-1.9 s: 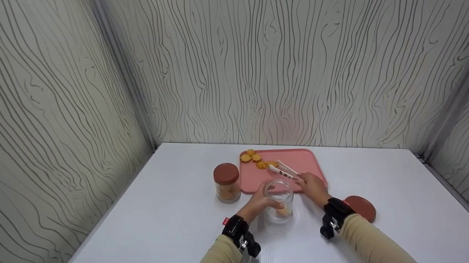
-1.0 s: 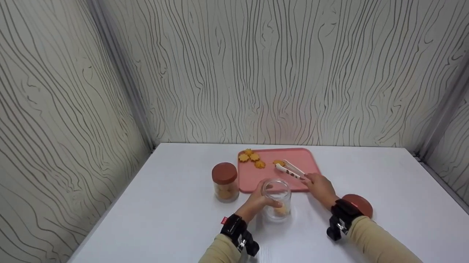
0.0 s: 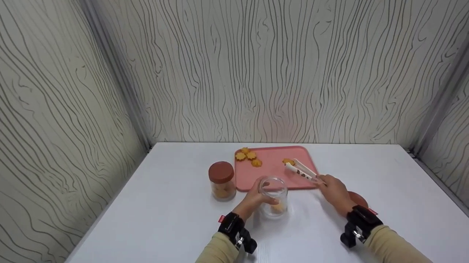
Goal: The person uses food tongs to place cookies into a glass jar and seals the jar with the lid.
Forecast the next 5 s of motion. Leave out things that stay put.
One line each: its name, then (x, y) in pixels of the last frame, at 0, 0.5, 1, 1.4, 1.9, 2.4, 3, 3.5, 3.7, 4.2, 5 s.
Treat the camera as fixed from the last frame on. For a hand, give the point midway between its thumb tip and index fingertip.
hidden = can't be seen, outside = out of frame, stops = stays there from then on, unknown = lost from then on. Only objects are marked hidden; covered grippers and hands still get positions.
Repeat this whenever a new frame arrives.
white food tongs: (303, 171) (308, 171) (310, 174) (312, 174) (314, 176) (313, 177) (314, 178) (312, 181) (310, 182) (306, 185) (304, 187)
yellow flower-shaped cookie: (289, 161) (292, 162) (293, 162) (294, 163) (296, 164) (294, 164) (293, 166) (291, 169) (288, 170) (282, 173) (279, 176)
right hand: (321, 186) (325, 189) (328, 190) (329, 191) (332, 193) (332, 194) (333, 196) (331, 199) (329, 200) (326, 204) (322, 207)

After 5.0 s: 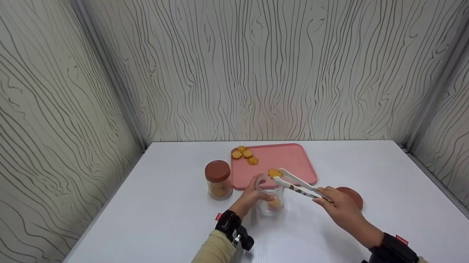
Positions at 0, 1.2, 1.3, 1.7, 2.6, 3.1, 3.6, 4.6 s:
white food tongs: (300, 184) (298, 182) (298, 181) (300, 180) (298, 177) (297, 176) (290, 176) (279, 173)
right hand: (318, 203) (316, 200) (316, 200) (317, 199) (315, 194) (313, 193) (306, 192) (295, 188)

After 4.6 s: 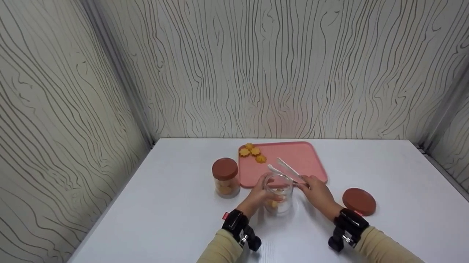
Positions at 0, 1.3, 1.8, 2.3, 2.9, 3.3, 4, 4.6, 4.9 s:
white food tongs: (288, 172) (276, 167) (272, 165) (283, 164) (297, 163) (300, 167) (300, 176) (300, 182) (299, 182)
yellow flower-shaped cookie: (261, 159) (261, 159) (261, 159) (269, 156) (280, 153) (280, 155) (278, 165) (276, 171) (275, 171)
right hand: (304, 188) (291, 182) (289, 177) unknown

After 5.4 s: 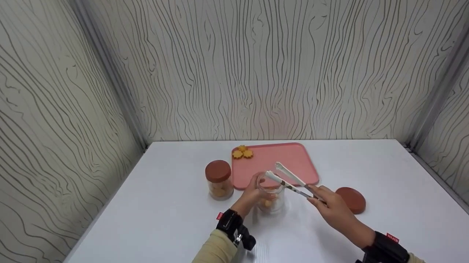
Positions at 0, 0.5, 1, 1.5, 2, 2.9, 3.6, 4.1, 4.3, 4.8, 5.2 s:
white food tongs: (292, 180) (292, 180) (293, 178) (291, 176) (288, 174) (272, 165) (272, 164) (269, 164) (266, 163) (263, 161) (259, 160)
right hand: (312, 199) (312, 198) (312, 196) (311, 195) (306, 192) (288, 179) (286, 179) (282, 180) (278, 179) (275, 176) (271, 174)

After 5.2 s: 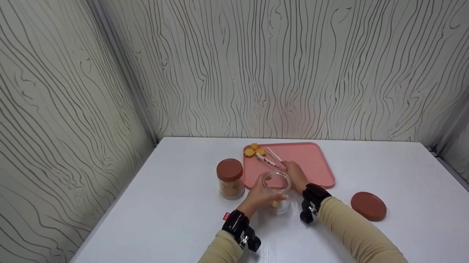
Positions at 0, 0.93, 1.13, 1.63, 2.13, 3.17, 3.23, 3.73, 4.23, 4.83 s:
white food tongs: (272, 159) (275, 159) (286, 157) (303, 164) (302, 173) (298, 180) (298, 180) (295, 180) (298, 174) (289, 163)
yellow flower-shaped cookie: (260, 151) (266, 151) (273, 149) (288, 153) (286, 162) (280, 169) (279, 169) (275, 172) hidden hidden
right hand: (284, 174) (292, 173) (302, 173) (324, 183) (327, 195) (321, 201) (321, 201) (318, 200) (319, 196) (305, 179)

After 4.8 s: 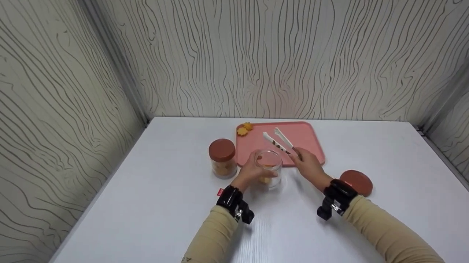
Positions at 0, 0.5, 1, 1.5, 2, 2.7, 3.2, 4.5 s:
white food tongs: (281, 142) (274, 144) (267, 142) (262, 140) (260, 135) (257, 132) (257, 132) (280, 136)
yellow flower-shaped cookie: (248, 126) (248, 126) (248, 126) (248, 126) (248, 126) (249, 125) (249, 126) (269, 133)
right hand: (297, 159) (290, 158) (283, 157) (277, 155) (274, 150) (269, 147) (271, 147) (295, 151)

